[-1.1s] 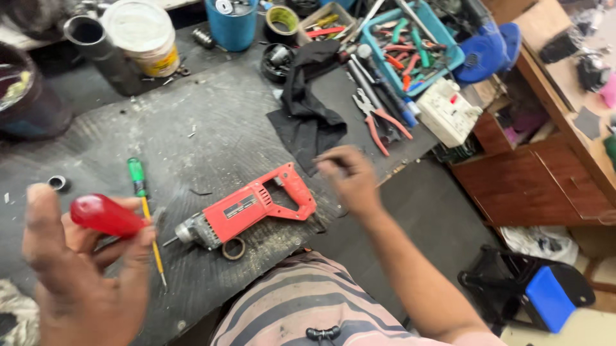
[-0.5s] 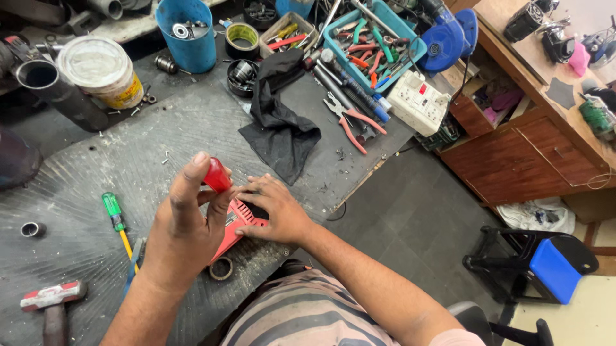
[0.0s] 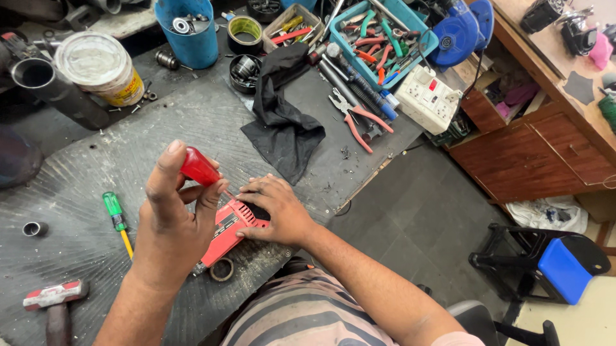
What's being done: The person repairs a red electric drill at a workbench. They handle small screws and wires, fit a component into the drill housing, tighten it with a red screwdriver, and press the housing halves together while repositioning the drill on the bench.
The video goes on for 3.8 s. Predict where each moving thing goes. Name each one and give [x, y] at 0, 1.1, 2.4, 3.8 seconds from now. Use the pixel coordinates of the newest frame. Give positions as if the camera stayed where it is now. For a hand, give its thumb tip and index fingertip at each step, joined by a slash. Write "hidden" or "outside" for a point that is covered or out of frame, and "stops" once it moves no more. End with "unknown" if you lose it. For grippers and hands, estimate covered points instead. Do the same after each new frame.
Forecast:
red-handled screwdriver: [202, 169] [239, 156] [249, 166] hidden
left hand: [221, 183]/[179, 150] [260, 144]/[249, 126] [272, 162]/[258, 150] [250, 209]/[255, 206]
right hand: [242, 237]/[241, 197] [231, 239]/[233, 199] [256, 244]/[245, 221] [252, 237]/[238, 212]

